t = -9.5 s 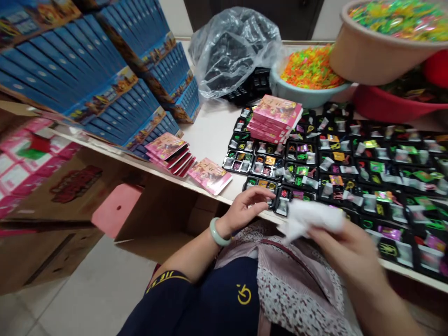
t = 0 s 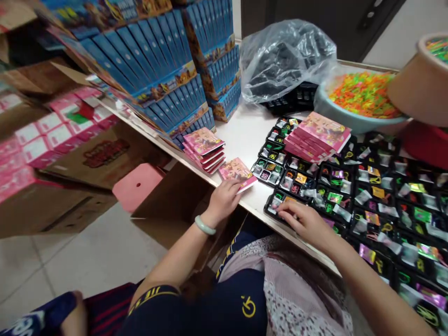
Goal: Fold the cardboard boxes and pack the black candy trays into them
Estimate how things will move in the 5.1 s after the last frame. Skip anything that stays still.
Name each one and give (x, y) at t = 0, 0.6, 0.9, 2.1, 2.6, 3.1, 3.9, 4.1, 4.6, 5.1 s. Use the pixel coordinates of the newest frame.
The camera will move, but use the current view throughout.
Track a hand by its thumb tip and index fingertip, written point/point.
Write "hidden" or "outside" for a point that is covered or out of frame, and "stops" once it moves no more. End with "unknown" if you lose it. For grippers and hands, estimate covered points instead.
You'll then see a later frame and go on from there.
pink cardboard box: (237, 173) (232, 168) (233, 165) (241, 162) (244, 160) (245, 161) (252, 154) (242, 132) (224, 141) (223, 139)
left hand: (241, 192)/(244, 185) (245, 180)/(244, 185) (247, 176)/(245, 180) (253, 171)/(251, 175) (257, 171)/(252, 175) (258, 172)/(254, 175) (263, 168)/(258, 174) (253, 149)/(256, 153) (205, 165)/(205, 148) (219, 155)/(208, 141)
right hand: (281, 213)/(276, 215) (267, 183)/(270, 164) (266, 184)/(268, 164) (264, 185)/(252, 174) (262, 185)/(253, 174) (272, 180)/(268, 177) (265, 165)/(266, 167) (254, 145)/(257, 145) (232, 150)/(235, 146) (233, 148)/(234, 143)

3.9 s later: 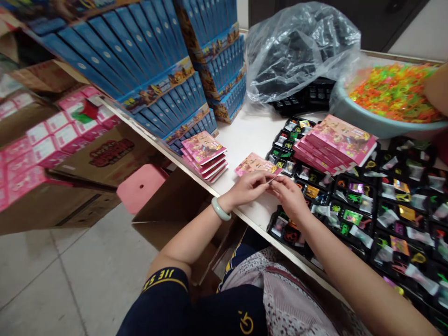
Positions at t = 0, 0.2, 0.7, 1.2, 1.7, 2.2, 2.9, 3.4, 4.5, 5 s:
pink cardboard box: (256, 168) (245, 140) (226, 146) (225, 144) (229, 143) stops
pink cardboard box: (344, 138) (344, 138) (344, 138) (344, 138) (342, 132) (343, 124) (250, 193) (261, 195) (262, 195) (264, 198)
black candy tray: (288, 231) (288, 231) (288, 231) (288, 231) (288, 231) (298, 227) (286, 222) (282, 216) (282, 214) (286, 215)
left hand: (269, 183)/(262, 189) (257, 158)/(261, 163) (202, 176)/(204, 156) (219, 163)/(207, 147) (356, 165)/(365, 133) (341, 129)/(355, 109) (268, 212)/(266, 206) (268, 210)/(261, 213) (274, 212)/(267, 214) (277, 215)/(270, 218)
right hand: (271, 178)/(272, 178) (260, 154)/(262, 153) (235, 154)/(239, 150) (236, 154)/(237, 147) (284, 199)/(279, 200) (315, 234)/(306, 217) (295, 246)/(278, 223) (291, 241)/(274, 218) (277, 230)/(271, 211) (286, 230)/(282, 220)

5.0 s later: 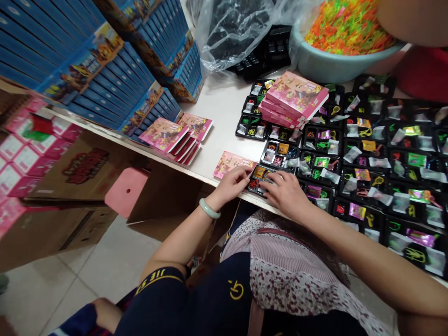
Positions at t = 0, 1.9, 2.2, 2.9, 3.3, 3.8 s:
pink cardboard box: (234, 167) (189, 119) stops
pink cardboard box: (298, 93) (298, 93) (293, 93) (239, 153) (232, 159) (227, 156)
black candy tray: (281, 155) (281, 155) (279, 155) (275, 155) (270, 161) (258, 165)
left hand: (250, 180)/(245, 185) (195, 95)/(195, 96) (302, 121)/(310, 96) (236, 167)/(240, 168) (245, 181)/(246, 178) (235, 159)/(229, 164)
right hand: (263, 192)/(259, 184) (210, 138)/(205, 132) (245, 163)/(240, 162) (275, 168)/(272, 170) (271, 177)/(260, 163) (264, 178)/(252, 167)

